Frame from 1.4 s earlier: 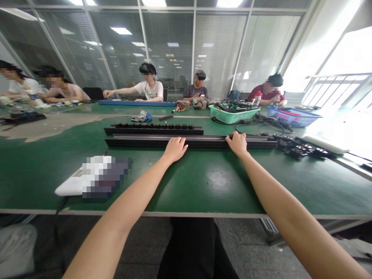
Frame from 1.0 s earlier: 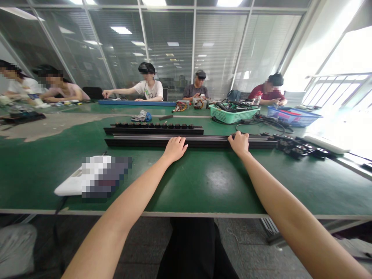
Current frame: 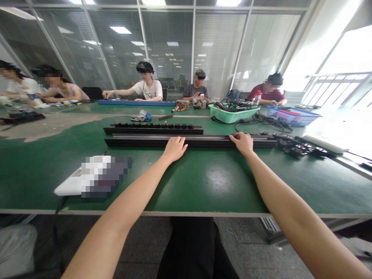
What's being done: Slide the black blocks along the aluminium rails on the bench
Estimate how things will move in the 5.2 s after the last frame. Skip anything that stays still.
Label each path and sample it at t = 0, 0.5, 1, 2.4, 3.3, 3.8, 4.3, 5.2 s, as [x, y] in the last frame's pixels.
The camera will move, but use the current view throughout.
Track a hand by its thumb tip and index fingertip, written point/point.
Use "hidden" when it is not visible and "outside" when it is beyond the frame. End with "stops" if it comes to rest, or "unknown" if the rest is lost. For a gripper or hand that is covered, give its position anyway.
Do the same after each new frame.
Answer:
black sliding block: [237, 136] [237, 136] [237, 136] [242, 136] [244, 136] [246, 136] [246, 136] [249, 137]
right hand: [231, 135]/[233, 138] [230, 134]/[233, 138] [231, 135]/[234, 137] [236, 136]/[239, 136] [239, 136]/[242, 137] [240, 136]/[243, 137] [242, 136]/[244, 137] [245, 135]/[247, 138]

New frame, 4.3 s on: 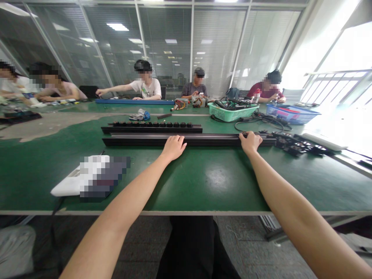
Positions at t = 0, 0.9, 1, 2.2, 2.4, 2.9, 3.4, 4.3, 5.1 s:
black sliding block: [245, 135] [248, 135] [248, 135] [252, 136] [252, 135] [255, 135] stops
right hand: [241, 134]/[244, 135] [244, 133]/[246, 136] [245, 134]/[247, 136] [249, 134]/[250, 136] [249, 134]/[250, 136] [246, 135]/[253, 136] [248, 133]/[253, 135] [250, 135]/[254, 135] [250, 135]/[254, 136]

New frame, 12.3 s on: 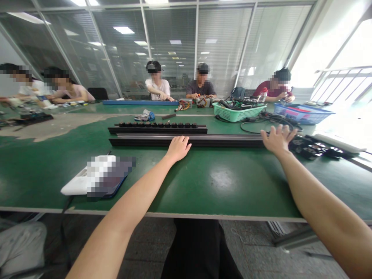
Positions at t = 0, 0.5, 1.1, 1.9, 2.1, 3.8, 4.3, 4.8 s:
long black aluminium rail: [195, 141] [195, 143] [197, 146] [204, 152] [207, 146] [267, 142] [264, 140] [262, 138]
left hand: [190, 144]/[190, 140] [188, 140]/[187, 143] [190, 141]/[186, 147] [195, 141]/[189, 146] [199, 144]/[197, 137] [196, 144]/[196, 139] [189, 142]/[188, 137] [178, 140]/[176, 139]
right hand: [262, 132]/[270, 129] [237, 148]/[239, 138] [223, 156]/[224, 145] [240, 165]/[246, 154] [249, 163]/[256, 151] [291, 157]/[307, 157] unknown

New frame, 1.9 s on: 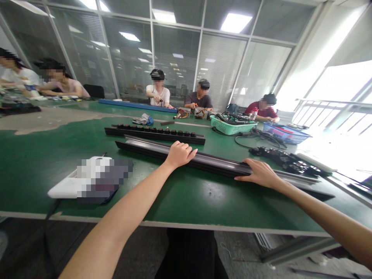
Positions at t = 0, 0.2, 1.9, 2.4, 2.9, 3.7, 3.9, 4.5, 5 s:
long black aluminium rail: [202, 161] [206, 156] [259, 157] [257, 155] stops
short rail with a row of black blocks: [156, 134] [156, 134] [156, 134] [156, 134] [156, 134] [156, 135] [159, 139] [185, 152] [180, 150]
left hand: [196, 150]/[189, 154] [200, 153]/[198, 146] [196, 153]/[195, 148] [188, 151]/[188, 146] [177, 148]/[175, 146] [178, 150]/[175, 149] [179, 149]/[177, 148] [187, 145]/[184, 139] [180, 143]/[176, 144]
right hand: [235, 177]/[241, 166] [244, 175]/[250, 164] [279, 172]/[293, 174] unknown

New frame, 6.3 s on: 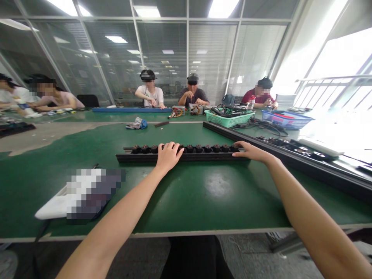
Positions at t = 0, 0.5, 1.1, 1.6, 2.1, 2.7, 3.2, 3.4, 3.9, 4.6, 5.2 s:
black sliding block: [234, 150] [234, 150] [234, 150] [237, 148] [237, 148] [237, 148] [238, 148] [239, 148] [241, 148] [244, 148] [247, 147]
right hand: [232, 154]/[232, 146] [232, 153]/[234, 147] [233, 146]/[232, 142] [232, 147]/[232, 144] [233, 147]/[232, 144] [233, 147]/[233, 144] [234, 147]/[233, 144] [234, 147]/[233, 144] [235, 147]/[234, 144] [237, 147]/[237, 144] [236, 146]/[244, 142]

